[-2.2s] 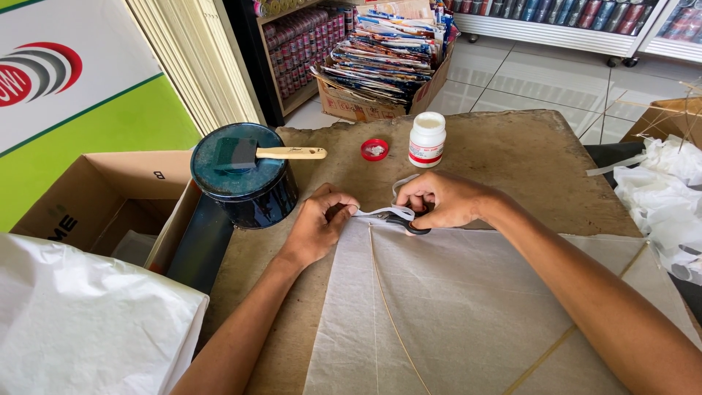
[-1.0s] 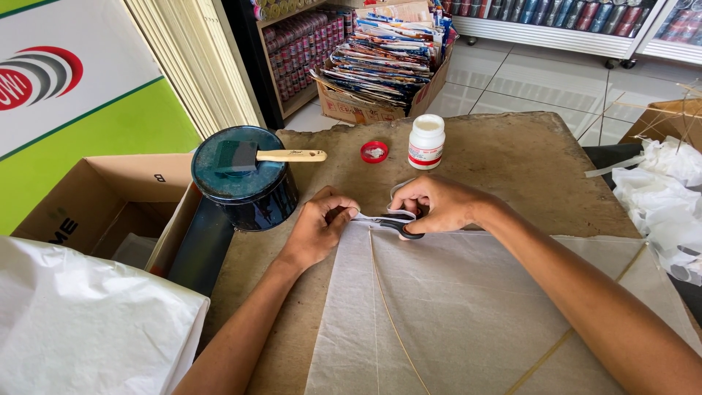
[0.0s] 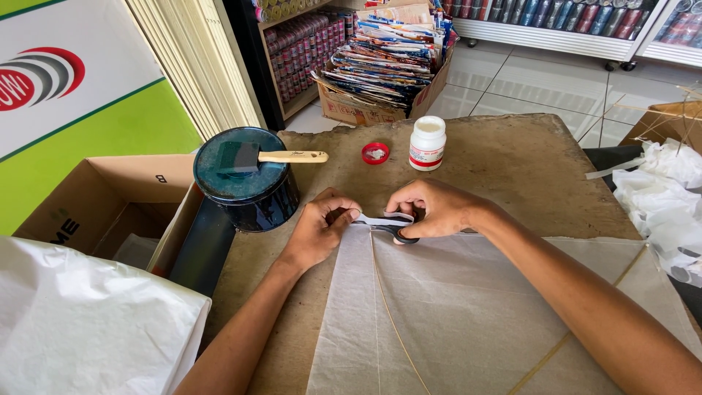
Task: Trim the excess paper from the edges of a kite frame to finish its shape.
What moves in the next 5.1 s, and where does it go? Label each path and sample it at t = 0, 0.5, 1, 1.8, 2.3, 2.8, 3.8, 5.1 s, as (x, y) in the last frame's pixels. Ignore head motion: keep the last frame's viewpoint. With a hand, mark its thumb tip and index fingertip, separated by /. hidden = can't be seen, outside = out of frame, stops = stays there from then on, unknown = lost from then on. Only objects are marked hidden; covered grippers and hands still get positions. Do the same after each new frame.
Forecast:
black-handled scissors: (391, 228) (393, 228) (389, 227) (397, 216) (429, 194) (436, 196) (431, 171) (407, 176)
thin white paper strip: (387, 219) (386, 224) (383, 222) (373, 206) (370, 201) (370, 190) (415, 172) (415, 172)
left hand: (357, 211)/(362, 210) (358, 212)/(362, 209) (358, 212)/(364, 209) (339, 197)/(345, 195) (320, 202)/(323, 193) (341, 210)/(344, 211) (357, 220)/(358, 220) (393, 246)/(378, 211)
right hand: (401, 241)/(393, 224) (399, 240)/(391, 224) (400, 239)/(391, 223) (411, 228)/(402, 211) (439, 212)/(432, 196) (442, 215)/(436, 198) (438, 191)/(424, 170) (414, 198)/(406, 179)

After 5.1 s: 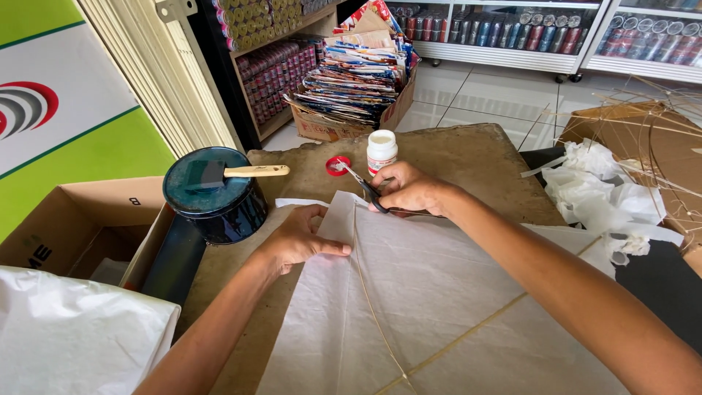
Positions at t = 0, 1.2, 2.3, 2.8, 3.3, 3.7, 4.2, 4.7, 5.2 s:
black-handled scissors: (367, 189) (408, 195) (458, 169) (462, 168) (497, 186) (505, 202) (493, 160) (468, 186) (477, 196)
white paper kite with bamboo frame: (444, 313) (411, 314) (414, 307) (413, 302) (413, 292) (411, 293) (416, 298) (413, 304) (414, 308)
left hand: (354, 253)/(342, 222) (344, 229)/(337, 208) (389, 217)/(389, 196) (341, 222)/(347, 207) (342, 214)/(346, 202) (346, 207)/(356, 199) (361, 206)/(374, 201) (363, 211)/(374, 200) (347, 215)/(352, 210)
right hand: (374, 208)/(367, 191) (411, 215)/(406, 197) (452, 190)/(457, 171) (458, 190)/(458, 169) (491, 213)/(492, 184) (501, 237)/(498, 204) (492, 187)/(497, 158) (474, 206)/(466, 183) (484, 218)/(476, 194)

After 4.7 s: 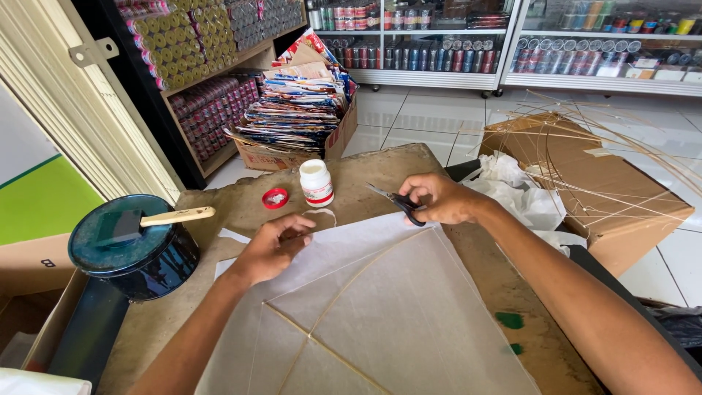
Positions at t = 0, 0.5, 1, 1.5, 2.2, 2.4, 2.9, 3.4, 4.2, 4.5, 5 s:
black-handled scissors: (401, 203) (411, 211) (409, 209) (406, 207) (406, 177) (425, 166) (442, 180) (437, 176) (420, 203) (421, 212) (418, 216)
white paper kite with bamboo frame: (362, 324) (364, 328) (363, 328) (366, 327) (364, 324) (364, 324) (364, 324) (366, 323) (359, 322) (362, 329) (350, 334)
thin white paper strip: (318, 212) (318, 212) (315, 211) (338, 215) (396, 191) (410, 178) (432, 192) (429, 201) hidden hidden (440, 196)
left hand: (306, 239)/(316, 227) (290, 245)/(296, 239) (295, 233)/(295, 231) (334, 200)/(341, 199) (399, 199)/(396, 179) (408, 210)/(404, 186) (404, 208)/(410, 197) (388, 235)/(386, 220) (372, 228)/(377, 227) (357, 236)/(350, 228) (308, 224)/(298, 233)
right hand: (408, 221)/(400, 200) (420, 231)/(411, 210) (416, 229)/(409, 208) (416, 224)/(408, 204) (401, 198)/(402, 175) (415, 190)/(420, 167) (454, 200)/(452, 178) (443, 196)/(438, 172) (428, 222)/(417, 200) (433, 230)/(423, 211) (430, 235)/(418, 218)

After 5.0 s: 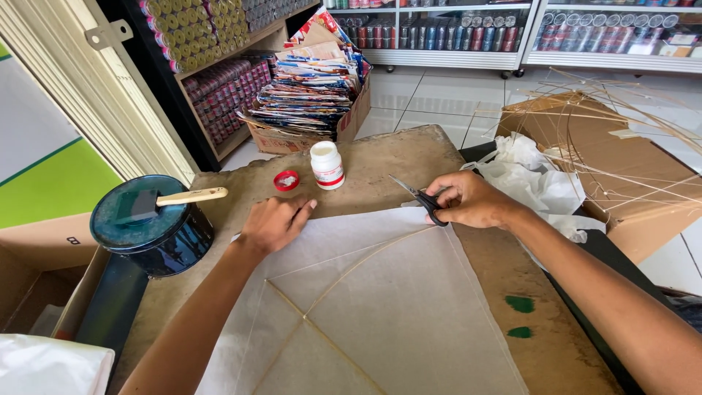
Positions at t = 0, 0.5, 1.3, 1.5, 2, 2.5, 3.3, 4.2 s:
black-handled scissors: (423, 200) (430, 194) (446, 194) (449, 201) (463, 207) (469, 209) (477, 211) (466, 215)
white paper kite with bamboo frame: (351, 316) (351, 309) (334, 305) (335, 300) (337, 297) (337, 290) (337, 295) (344, 292)
left hand: (311, 206)/(302, 215) (346, 212)/(336, 216) (425, 231)/(417, 218) (425, 230)/(418, 217) (426, 230)/(420, 215) (420, 232)/(415, 216) (419, 231)/(420, 215) (426, 220)/(421, 213)
right hand: (435, 219)/(423, 201) (444, 211)/(429, 193) (452, 214)/(444, 192) (460, 221)/(450, 195) (477, 230)/(463, 207) (480, 229)/(468, 209) (494, 227)/(476, 204) (486, 228)/(463, 203)

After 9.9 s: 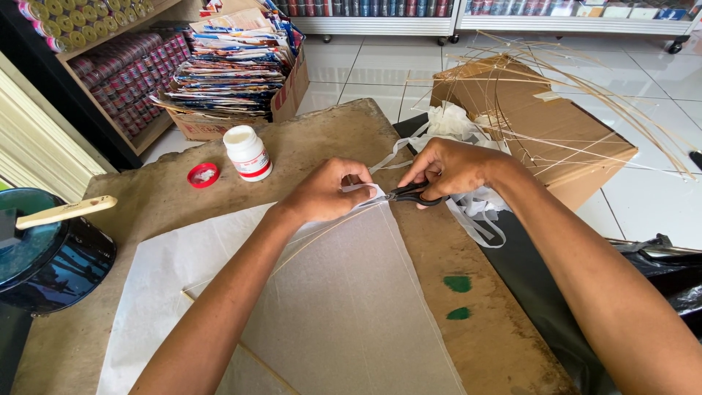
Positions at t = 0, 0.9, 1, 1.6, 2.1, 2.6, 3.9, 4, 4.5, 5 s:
black-handled scissors: (401, 194) (397, 196) (397, 196) (395, 198) (395, 198) (393, 199) (386, 199) (386, 199) (380, 202) (383, 207)
left hand: (372, 192)/(375, 190) (372, 193)/(375, 190) (373, 193)/(376, 191) (375, 193)/(376, 191) (339, 198)/(333, 202) (342, 200)/(333, 203) stops
right hand: (420, 207)/(400, 186) (415, 209)/(394, 187) (415, 208)/(395, 188) (412, 207)/(391, 188) (413, 206)/(391, 187) (412, 208)/(391, 187) (404, 210)/(382, 189) (404, 208)/(383, 188) (400, 213)/(376, 193) (399, 218)/(377, 198)

